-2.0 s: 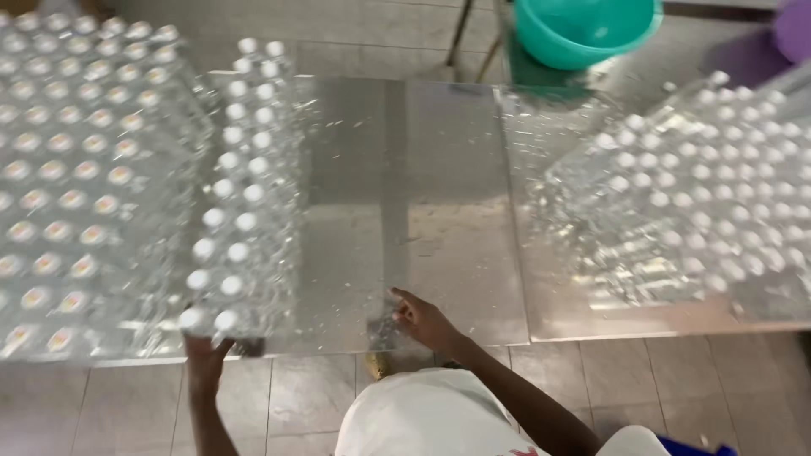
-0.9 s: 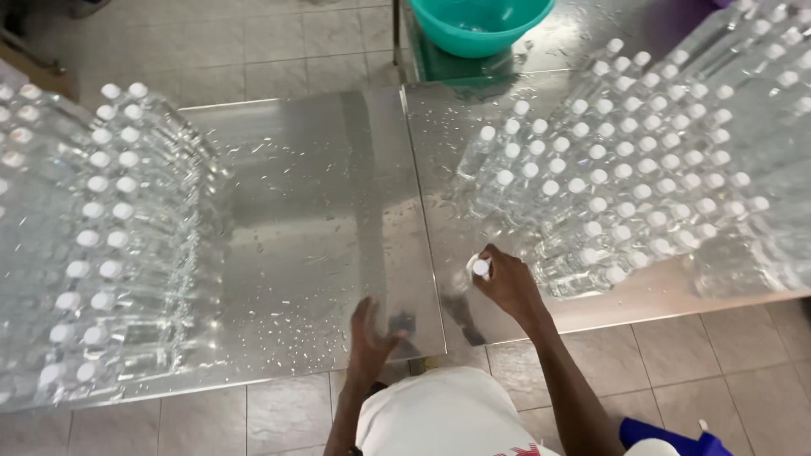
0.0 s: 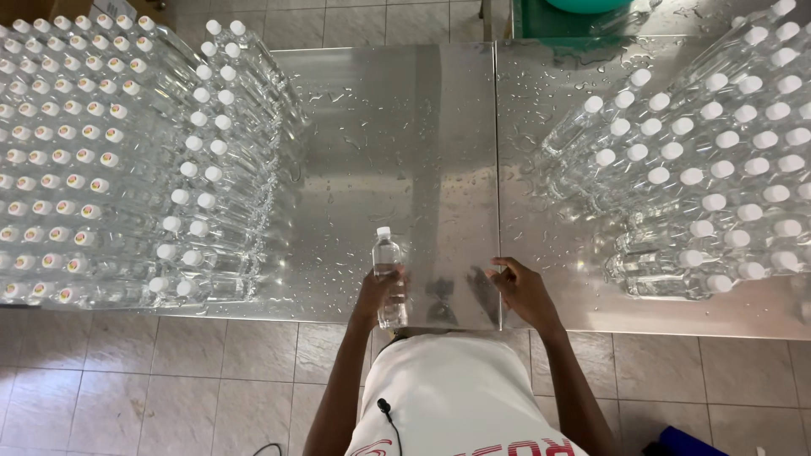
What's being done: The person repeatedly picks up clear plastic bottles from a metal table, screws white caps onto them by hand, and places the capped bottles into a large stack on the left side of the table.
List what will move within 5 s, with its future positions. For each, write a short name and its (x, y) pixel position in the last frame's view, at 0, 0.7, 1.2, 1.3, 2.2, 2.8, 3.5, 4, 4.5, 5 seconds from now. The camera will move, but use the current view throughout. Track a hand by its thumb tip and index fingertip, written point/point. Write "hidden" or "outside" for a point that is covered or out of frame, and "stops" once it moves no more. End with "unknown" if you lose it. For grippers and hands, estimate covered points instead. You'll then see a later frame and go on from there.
clear plastic bottle with white cap: (389, 279) (373, 267) (353, 244) (349, 248) (387, 320) (367, 303) (373, 309) (376, 333) (375, 368) (412, 286)
left hand: (405, 270)/(400, 267) (392, 261)/(384, 257) (388, 261)/(356, 223) (387, 264)/(356, 227) (400, 340)/(400, 294) (391, 312)/(386, 271) (397, 317)/(394, 275) (404, 347)/(411, 303) (388, 368)/(421, 343) (422, 283)/(435, 265)
right hand: (495, 276)/(492, 263) (476, 276)/(474, 264) (464, 274)/(464, 263) (460, 273)/(462, 262) (423, 308)/(415, 291) (420, 271)/(434, 281) (425, 269)/(449, 292) (425, 294)/(449, 288) (431, 349)/(445, 317) (461, 268)/(479, 288)

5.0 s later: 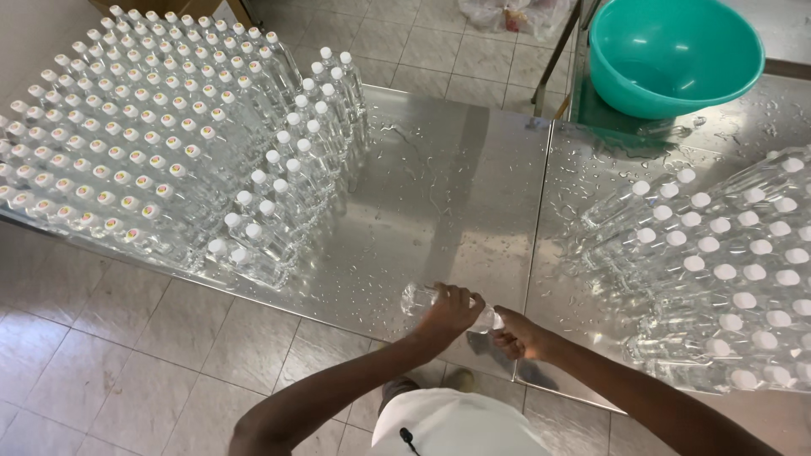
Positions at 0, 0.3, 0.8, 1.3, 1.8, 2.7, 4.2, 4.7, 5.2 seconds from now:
clear plastic bottle with white cap: (447, 308) (448, 298) (407, 178) (381, 114) (374, 102) stops
clear plastic bottle with white cap: (612, 253) (612, 253) (612, 253) (612, 253) (612, 253) (612, 253) (405, 289) (410, 278) (422, 297)
left hand: (451, 313)/(468, 298) (457, 313)/(457, 277) (375, 246)/(362, 216) (354, 276)/(355, 264) (351, 270)/(357, 265) (447, 299)/(454, 291) (425, 282)/(410, 268) (436, 291)/(416, 253) (430, 322)/(428, 268)
right hand: (489, 308)/(503, 331) (487, 287)/(486, 278) (398, 156)/(407, 149) (371, 84)/(376, 79) (361, 76)/(372, 63) (621, 255)/(656, 255) (491, 297)/(493, 282) (474, 296)/(473, 280) (456, 303)/(447, 276)

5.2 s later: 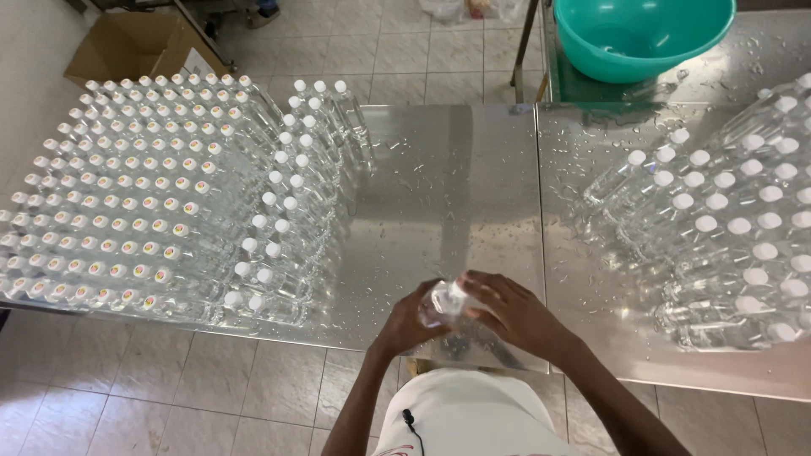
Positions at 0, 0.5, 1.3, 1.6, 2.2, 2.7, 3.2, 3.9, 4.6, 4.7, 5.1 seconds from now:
clear plastic bottle with white cap: (440, 307) (442, 330) (440, 310) (440, 314) (441, 327) (445, 321) (447, 332) (468, 318) (425, 258) (412, 236) (353, 143)
left hand: (452, 333)/(441, 279) (447, 351)/(447, 304) (454, 324)/(456, 285) (458, 331)/(451, 286) (450, 349)/(449, 299) (451, 352)/(448, 300) (463, 352)/(468, 315) (481, 330)/(489, 295) (436, 275)/(410, 238) (407, 272)/(380, 240) (376, 319)/(367, 296)
right hand: (474, 310)/(460, 285) (468, 326)/(456, 309) (485, 293)/(473, 290) (479, 312)/(460, 288) (472, 327)/(474, 300) (464, 309)/(472, 295) (483, 288)/(502, 306) (506, 289)/(527, 306) (428, 238)/(435, 233) (403, 215)/(415, 207) (346, 133)/(357, 123)

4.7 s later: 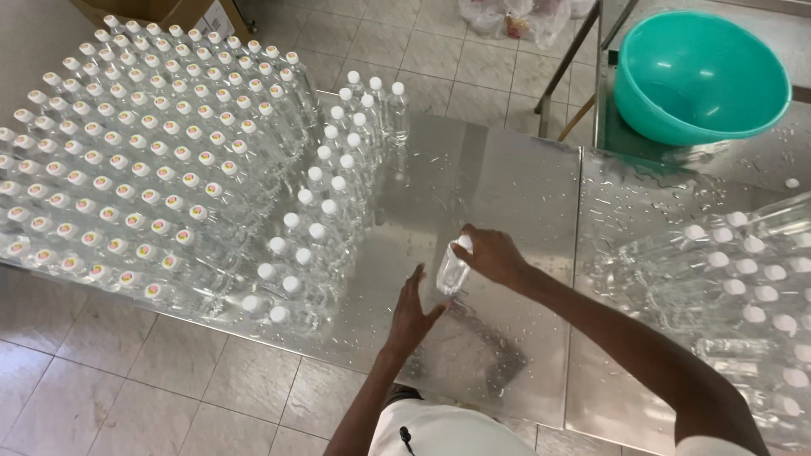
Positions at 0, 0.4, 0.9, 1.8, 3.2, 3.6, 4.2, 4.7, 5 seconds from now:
clear plastic bottle with white cap: (454, 267) (397, 150) (388, 138) stops
clear plastic bottle with white cap: (651, 246) (651, 246) (651, 246) (651, 246) (471, 346) (432, 329) (444, 313) (482, 347) (480, 369)
left hand: (447, 307)/(421, 266) (397, 345)/(390, 318) (399, 328)/(400, 312) (458, 353)/(466, 329) (511, 370)/(498, 335) (461, 335)/(446, 318) (477, 324)/(458, 294) (508, 407)/(504, 338) (506, 425)/(512, 365)
right hand: (454, 246)/(464, 237) (395, 139)/(407, 131) (386, 117)/(396, 108) (539, 300)/(531, 297) (536, 317)/(530, 303) (535, 348)/(527, 346) (534, 354)/(526, 342) (542, 359)/(530, 329) (529, 375)/(536, 357)

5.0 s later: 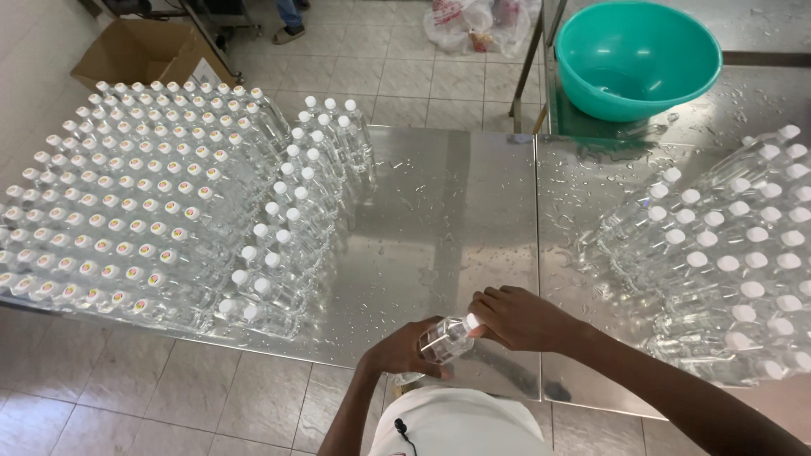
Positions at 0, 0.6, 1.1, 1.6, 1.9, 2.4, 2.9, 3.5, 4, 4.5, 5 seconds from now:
clear plastic bottle with white cap: (442, 343) (442, 360) (441, 360) (433, 370) (439, 331) (418, 289) (363, 200) (346, 174) stops
left hand: (447, 377)/(458, 328) (436, 396)/(464, 348) (437, 389)/(460, 357) (431, 388)/(461, 376) (443, 347)/(448, 309) (417, 310)/(404, 272) (365, 329)/(352, 294) (365, 330)/(360, 304) (396, 323)/(401, 315) (449, 348)/(457, 332) (466, 364)/(467, 347)
right hand: (470, 332)/(479, 317) (481, 360)/(480, 331) (476, 344)/(488, 335) (474, 337)/(485, 341) (475, 304)/(492, 324) (424, 272)/(425, 269) (356, 171)/(365, 164) (338, 162)/(347, 144) (430, 292)/(433, 277) (640, 255)/(653, 248) (627, 216)/(644, 206)

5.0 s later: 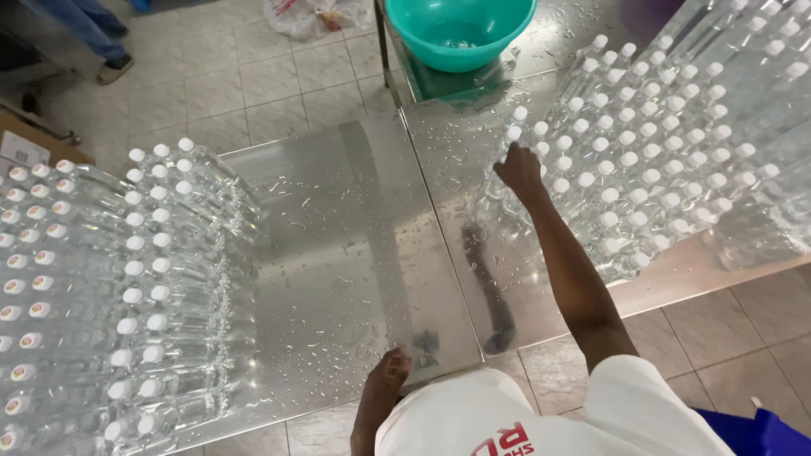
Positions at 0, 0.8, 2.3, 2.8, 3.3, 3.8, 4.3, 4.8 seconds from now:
clear plastic bottle with white cap: (499, 185) (367, 339) (351, 348) (354, 345) (348, 358) (349, 353) (330, 400) (328, 347)
left hand: (405, 368)/(403, 349) (379, 333)/(367, 321) (370, 376)/(350, 331) (375, 371)/(344, 324) (362, 392)/(348, 340) (350, 385)/(338, 340) (331, 413)/(349, 388) (336, 358)/(326, 325)
right hand: (501, 167)/(512, 152) (395, 270)/(398, 263) (361, 335)/(372, 313) (372, 333)/(359, 302) (361, 345)/(364, 316) (359, 312)/(383, 318) (356, 345)/(373, 346) (350, 315)/(366, 333)

